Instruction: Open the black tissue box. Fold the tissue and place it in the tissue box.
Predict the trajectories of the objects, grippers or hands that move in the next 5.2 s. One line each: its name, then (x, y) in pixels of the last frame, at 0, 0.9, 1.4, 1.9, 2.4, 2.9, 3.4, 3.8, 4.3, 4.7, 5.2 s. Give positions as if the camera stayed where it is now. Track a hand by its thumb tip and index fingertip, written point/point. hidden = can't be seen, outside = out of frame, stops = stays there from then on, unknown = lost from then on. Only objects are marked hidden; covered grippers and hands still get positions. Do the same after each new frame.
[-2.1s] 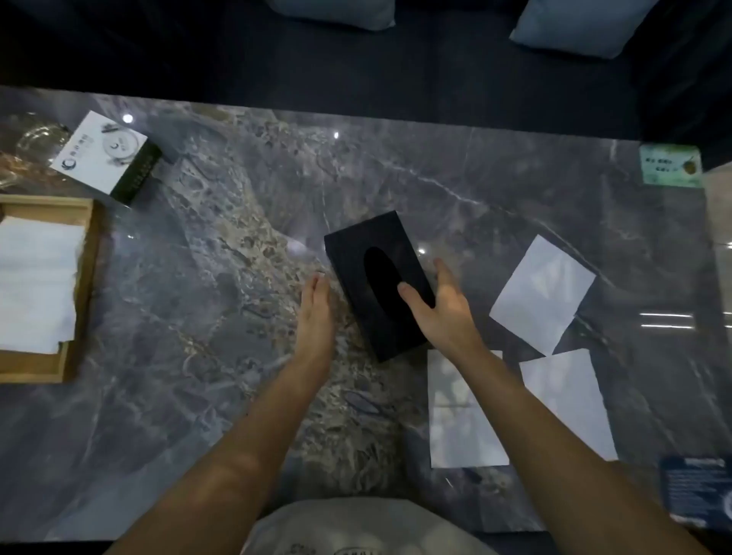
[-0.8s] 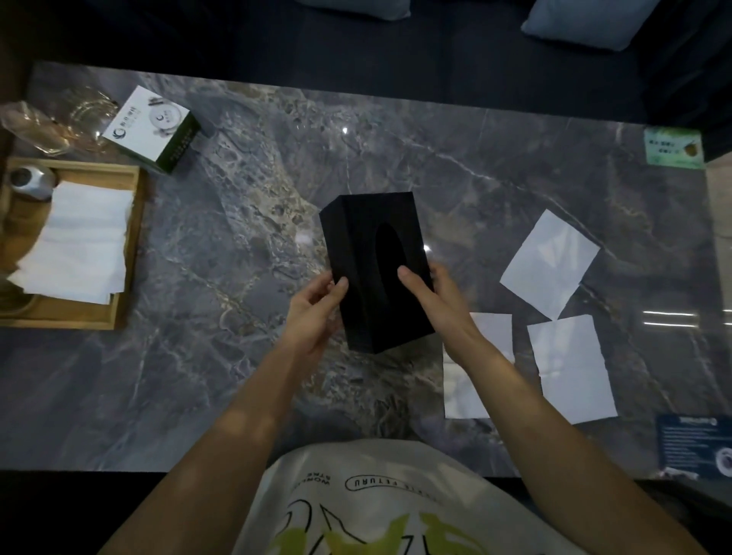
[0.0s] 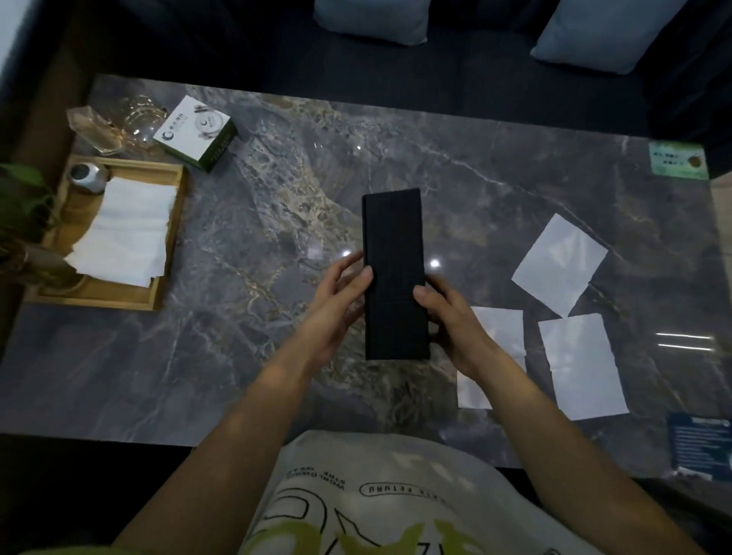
black tissue box: (395, 275) (373, 299) (349, 320) (348, 319) (357, 318) (340, 316) (327, 316) (323, 315) stops
left hand: (375, 271)/(368, 260) (399, 303)/(345, 273) (388, 328)/(324, 284) (386, 327)/(324, 283) (387, 323)/(330, 285) (289, 300)/(317, 313) (254, 297)/(284, 304) (252, 308)/(255, 299) (322, 338)/(317, 296) (316, 346)/(316, 305) (339, 346)/(338, 305)
right hand: (414, 291)/(406, 276) (407, 304)/(398, 290) (416, 290)/(386, 305) (428, 287)/(387, 307) (426, 294)/(388, 308) (427, 299)/(389, 314) (425, 307)/(390, 319) (419, 306)/(388, 317) (371, 324)/(385, 306) (374, 331)/(382, 312) (412, 345)/(409, 333)

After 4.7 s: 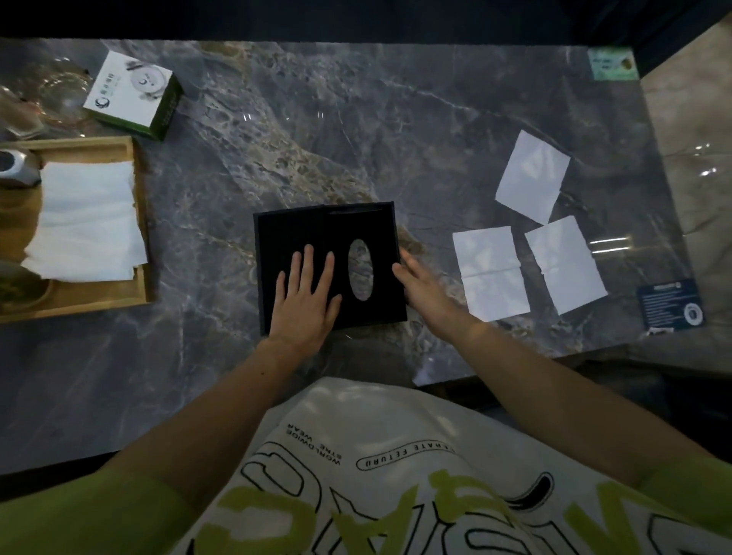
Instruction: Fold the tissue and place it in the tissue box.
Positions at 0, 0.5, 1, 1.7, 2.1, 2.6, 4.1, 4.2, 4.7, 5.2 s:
white tissue sheet: (491, 272) (491, 272) (491, 272) (493, 273) (479, 276) (482, 276) (401, 274) (393, 275) (379, 270) (376, 258)
left hand: (336, 296)/(326, 256) (360, 289)/(350, 250) (477, 268)/(460, 251) (475, 276)/(471, 276) (473, 273)/(467, 281) (480, 271)/(478, 270) (363, 286)/(367, 270) (353, 284)/(360, 270) (334, 280)/(345, 264) (332, 272)/(354, 261)
right hand: (393, 266)/(392, 249) (428, 273)/(420, 265) (540, 269)/(534, 253) (526, 270)/(525, 258) (513, 268)/(513, 262) (516, 262)/(505, 271) (432, 266)/(421, 247) (429, 263)/(420, 245) (414, 253)/(409, 245) (410, 246)/(397, 237)

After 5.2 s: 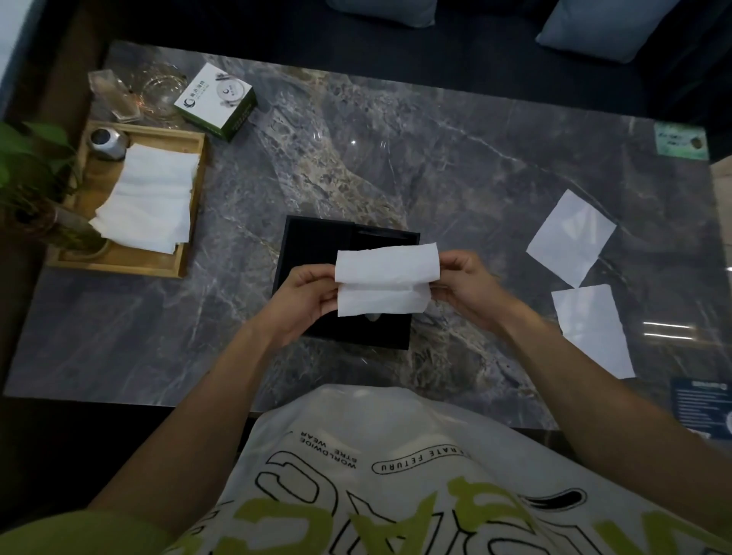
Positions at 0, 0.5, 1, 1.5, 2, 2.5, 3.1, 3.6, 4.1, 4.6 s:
white tissue sheet: (385, 280) (380, 271) (391, 275) (388, 291) (373, 292) (366, 303) (371, 305) (381, 290) stops
left hand: (341, 284)/(361, 278) (336, 277)/(357, 279) (330, 297)/(364, 264) (376, 282)/(367, 249) (366, 280)/(368, 281) (345, 297)/(346, 291) (350, 290)/(345, 278) (355, 286)/(360, 273) (364, 297)/(365, 298) (366, 299)/(361, 296)
right hand: (421, 277)/(409, 265) (428, 266)/(406, 258) (441, 248)/(412, 249) (412, 270)/(401, 253) (395, 278)/(394, 259) (385, 298)/(387, 294) (393, 309)/(397, 294) (402, 290)/(393, 285) (403, 296)/(402, 298) (401, 302)/(397, 295)

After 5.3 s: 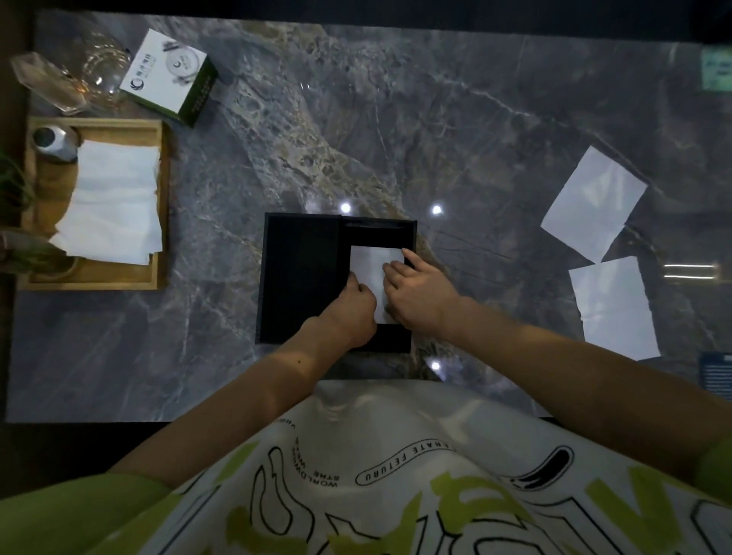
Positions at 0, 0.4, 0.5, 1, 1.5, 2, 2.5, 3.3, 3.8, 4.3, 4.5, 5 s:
white tissue sheet: (614, 309) (614, 309) (614, 309) (614, 309) (614, 309) (614, 309) (614, 309) (620, 312) (614, 316) (629, 326) (621, 325) (554, 321)
right hand: (407, 321)/(411, 300) (417, 323)/(418, 308) (417, 321)/(418, 307) (407, 299)/(402, 270) (448, 328)/(464, 284) (574, 328)/(593, 286) (654, 324)/(670, 284) (653, 313)/(655, 295) (636, 314)/(634, 307) (657, 308)/(648, 306) (652, 310)/(648, 301) (573, 312)/(564, 285)

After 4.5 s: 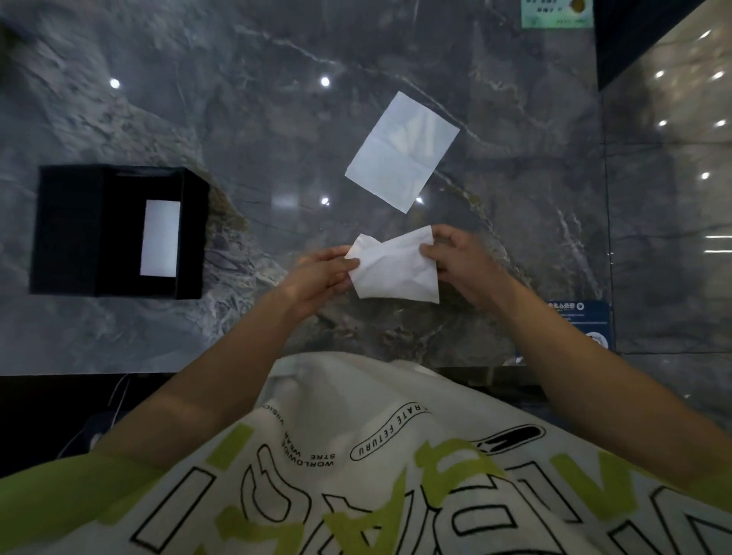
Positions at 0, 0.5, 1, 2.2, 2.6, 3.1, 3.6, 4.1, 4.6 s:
white tissue sheet: (395, 267) (296, 258) (182, 248) (94, 226) (47, 218) (33, 196) (40, 177) (22, 170) (14, 216)
left hand: (357, 264)/(358, 253) (244, 255)/(251, 252) (141, 245)/(158, 252) (43, 229)/(47, 212) outside outside outside/(16, 180) outside (1, 207)/(21, 193)
right hand: (420, 249)/(412, 239) (307, 247)/(303, 220) (194, 239)/(183, 211) (135, 219)/(122, 197) (113, 217)/(75, 196) (88, 191)/(62, 167) (93, 186)/(62, 168) (60, 171)/(58, 159) (23, 190)/outside

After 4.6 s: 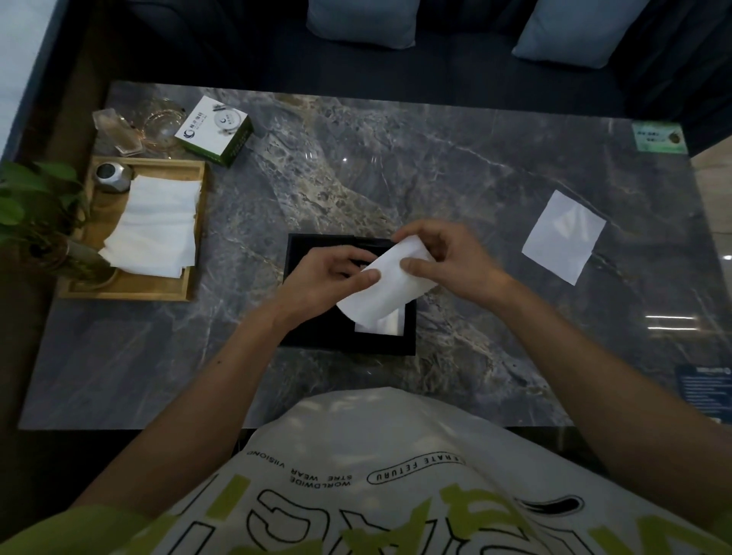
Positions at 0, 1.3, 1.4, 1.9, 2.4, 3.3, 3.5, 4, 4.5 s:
white tissue sheet: (387, 281) (385, 308) (385, 310) (386, 306) (385, 296) (383, 292) (383, 293) (382, 297) (381, 299)
left hand: (377, 273)/(378, 263) (358, 301)/(358, 293) (358, 300)/(353, 290) (357, 298)/(361, 287) (361, 306)/(367, 313) (369, 310)/(369, 300) (370, 319)/(368, 308) (372, 315)/(369, 301) (365, 311)/(365, 308)
right hand: (401, 262)/(395, 239) (403, 302)/(408, 295) (401, 303)/(411, 295) (407, 309)/(404, 299) (411, 299)/(406, 295) (401, 298)/(406, 296) (403, 311)/(397, 299) (406, 314)/(406, 303) (410, 295)/(396, 268)

